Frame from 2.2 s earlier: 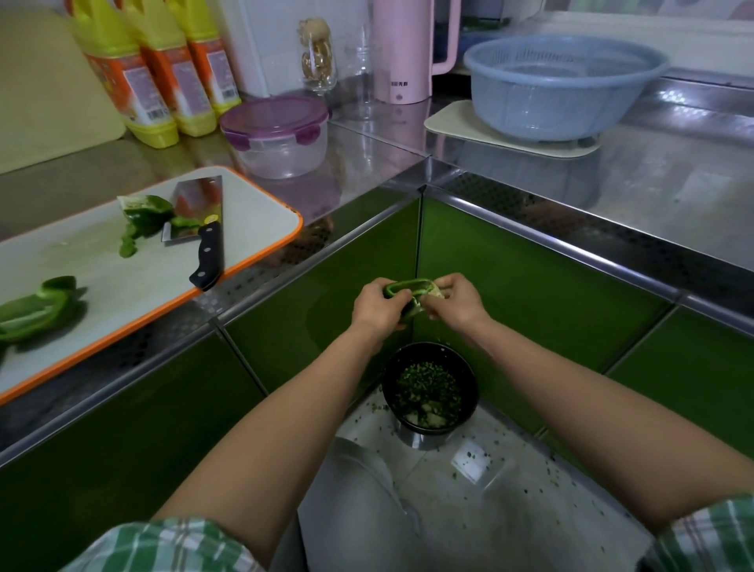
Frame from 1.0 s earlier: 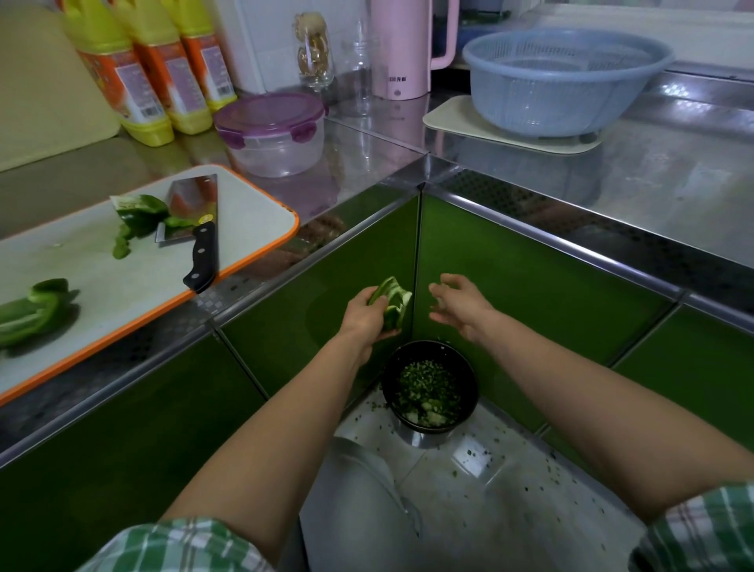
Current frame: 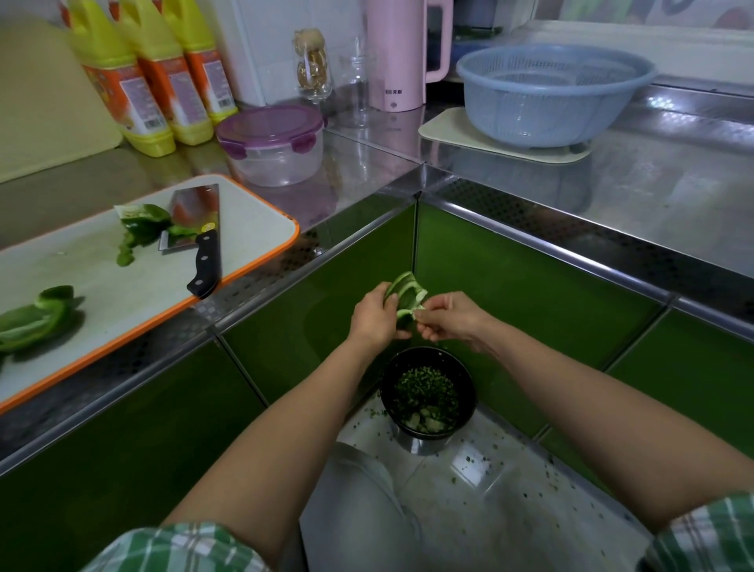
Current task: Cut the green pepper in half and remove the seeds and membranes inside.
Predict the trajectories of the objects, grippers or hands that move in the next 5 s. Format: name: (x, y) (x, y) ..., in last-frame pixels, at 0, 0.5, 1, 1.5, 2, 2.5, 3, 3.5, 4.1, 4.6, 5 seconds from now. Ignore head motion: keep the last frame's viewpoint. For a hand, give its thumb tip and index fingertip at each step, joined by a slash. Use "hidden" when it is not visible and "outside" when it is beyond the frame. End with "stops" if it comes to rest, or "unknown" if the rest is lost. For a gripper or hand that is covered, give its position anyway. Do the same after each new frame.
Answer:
hollow green pepper half: (406, 297) (401, 302) (406, 307) (396, 308) (404, 298) (411, 293) (428, 282) (437, 285) (434, 291) (448, 283) (436, 286)
left hand: (395, 296)/(396, 290) (391, 299)/(392, 294) (394, 305)/(398, 297) (386, 314)/(390, 301) (390, 301)/(401, 291) (401, 301)/(411, 301) (409, 312)/(400, 301) (422, 285)/(415, 293) (420, 305)/(414, 287) (431, 287)/(413, 297) (420, 299)/(414, 301)
right hand: (414, 318)/(416, 323) (428, 303)/(423, 289) (419, 309)/(424, 314) (456, 307)/(442, 298) (414, 298)/(414, 293) (420, 297)/(413, 290) (442, 281)/(434, 270) (444, 283)/(441, 281) (440, 287)/(435, 282) (456, 277)/(449, 267) (444, 280)/(435, 270)

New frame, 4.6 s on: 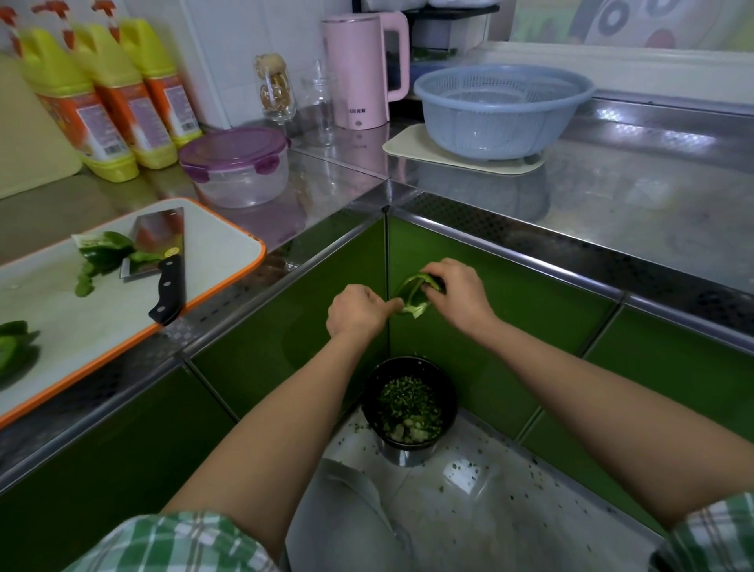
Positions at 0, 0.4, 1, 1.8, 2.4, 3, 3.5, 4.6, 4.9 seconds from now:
hollow green pepper half: (416, 294) (405, 297) (426, 279) (407, 304) (406, 305) (389, 294) (390, 288) (365, 286) (365, 287)
left hand: (400, 298)/(384, 309) (391, 311)/(385, 313) (378, 298)/(384, 305) (360, 283)/(394, 305) (389, 302)/(396, 304) (376, 291)/(377, 290) (391, 299)/(386, 299) (348, 283)/(351, 292) (351, 287)/(347, 276)
right hand: (424, 288)/(416, 278) (412, 291)/(403, 281) (433, 278)/(431, 273) (412, 297)/(412, 298) (412, 298)/(409, 284) (397, 294)/(406, 286) (387, 295)/(395, 292) (411, 301)/(393, 285) (392, 276)/(382, 268)

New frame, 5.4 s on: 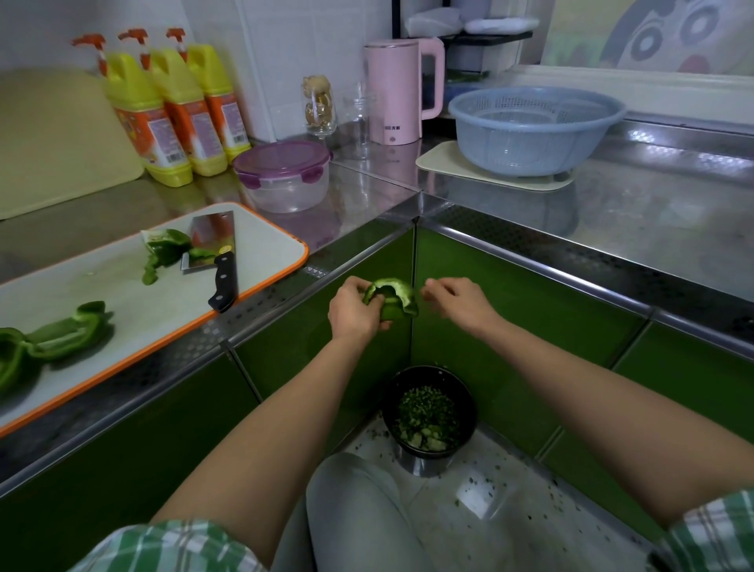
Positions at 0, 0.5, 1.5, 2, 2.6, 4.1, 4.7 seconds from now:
hollow green pepper half: (391, 298) (393, 299) (411, 299) (266, 232) (59, 310) (41, 313) (41, 313)
smaller green pepper piece: (166, 245) (166, 245) (166, 245) (166, 245) (166, 245) (235, 233) (381, 269)
left hand: (380, 296)/(373, 288) (380, 297)/(374, 292) (395, 285)/(391, 303) (221, 242)/(218, 245) outside (212, 252)/(212, 228) (363, 259)/(376, 273)
right hand: (425, 280)/(420, 291) (407, 292)/(405, 283) (428, 291)/(416, 279) (310, 248)/(288, 250) (182, 288)/(176, 297) (231, 216)/(246, 218) (382, 262)/(391, 255)

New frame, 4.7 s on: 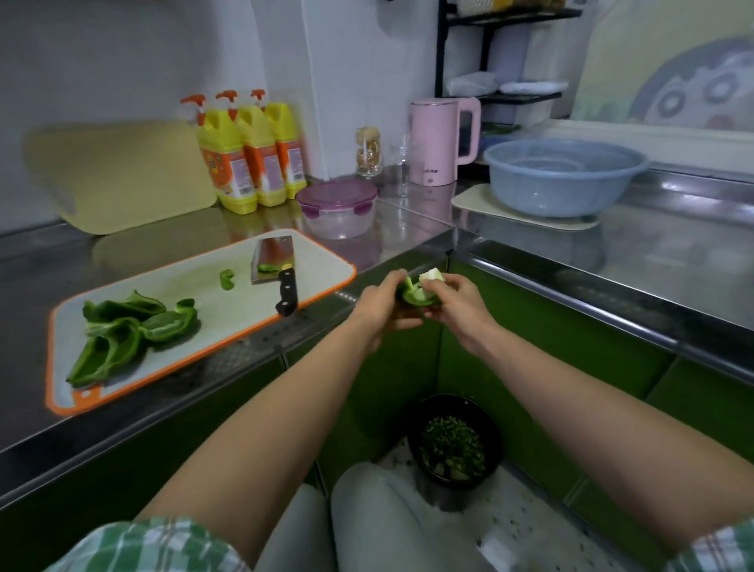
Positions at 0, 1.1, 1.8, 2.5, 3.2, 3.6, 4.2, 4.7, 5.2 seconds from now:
smaller green pepper piece: (419, 290) (434, 344) (434, 340) (438, 336) (442, 328) (442, 329) (445, 332) (443, 341) (437, 339)
left hand: (405, 279)/(416, 292) (431, 330)/(429, 338) (425, 327)/(420, 330) (440, 327)/(443, 337) (441, 326)/(445, 335) (444, 325)/(445, 333) (447, 330)/(447, 336) (436, 328)/(438, 335) (429, 323)/(425, 325)
right hand: (422, 283)/(429, 278) (439, 351)/(442, 344) (469, 325)/(471, 326) (438, 344)/(442, 344) (437, 339)/(442, 341) (438, 339)/(446, 339) (443, 342)/(451, 343) (449, 332)/(447, 331) (461, 327)/(456, 319)

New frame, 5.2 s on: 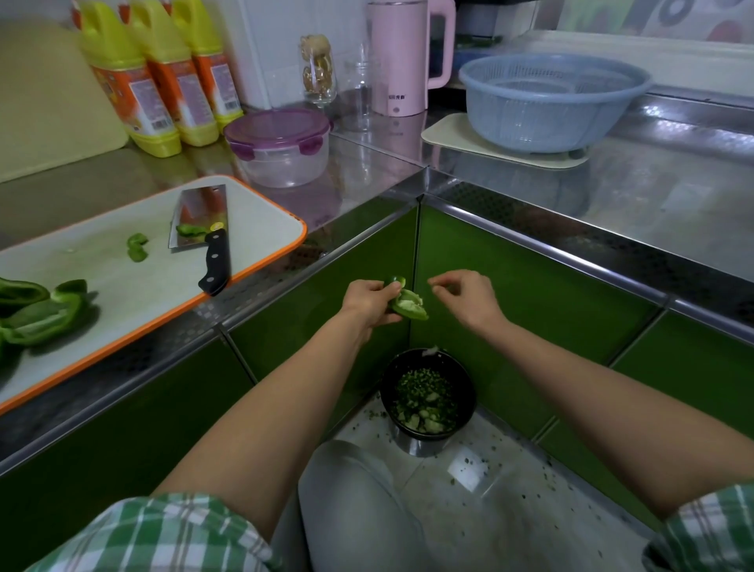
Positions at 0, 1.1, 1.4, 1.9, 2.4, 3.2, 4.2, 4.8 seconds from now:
smaller green pepper piece: (408, 303) (413, 294) (412, 294) (411, 290) (412, 293) (418, 292) (409, 290) (422, 293)
left hand: (398, 287)/(394, 288) (399, 281)/(396, 284) (401, 281)/(404, 285) (409, 279)/(409, 286) (406, 280)/(407, 284) (404, 280)/(403, 282) (409, 281)/(411, 287) (413, 283)/(410, 284)
right hand: (435, 289)/(429, 280) (437, 298)/(440, 299) (426, 300)/(423, 292) (419, 310)/(421, 304) (425, 309)/(422, 303) (440, 299)/(442, 295) (414, 299)/(413, 296) (428, 290)/(431, 292)

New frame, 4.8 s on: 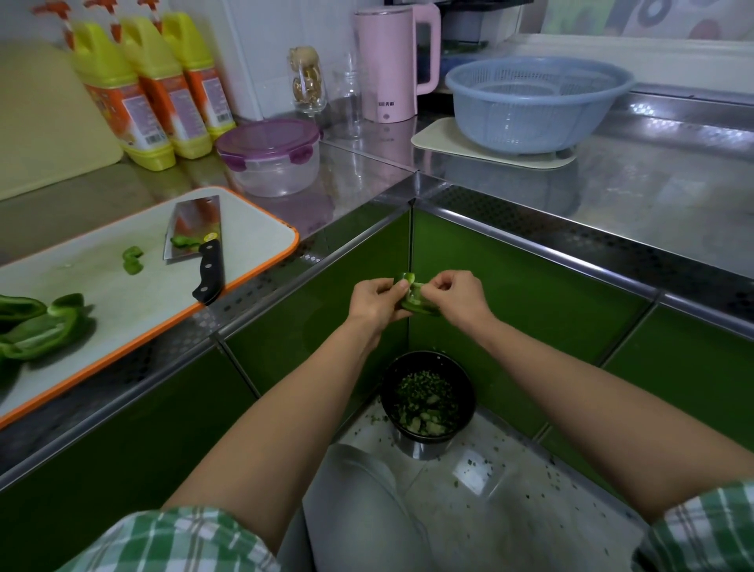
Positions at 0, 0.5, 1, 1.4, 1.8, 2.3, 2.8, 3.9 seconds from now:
smaller green pepper piece: (415, 296) (416, 292) (417, 291) (424, 295) (414, 290) (407, 289) (409, 284) (402, 270)
left hand: (405, 286)/(403, 288) (393, 287)/(395, 290) (395, 278)/(404, 289) (409, 277)/(416, 282) (399, 271)/(396, 271) (399, 266)/(398, 265) (402, 262)/(402, 259) (388, 249)/(380, 248)
right hand: (421, 292)/(424, 294) (427, 274)/(417, 282) (424, 289)/(416, 276) (414, 275)/(422, 277) (440, 288)/(422, 274) (426, 291)/(416, 288) (427, 291)/(420, 288) (439, 296)/(425, 288)

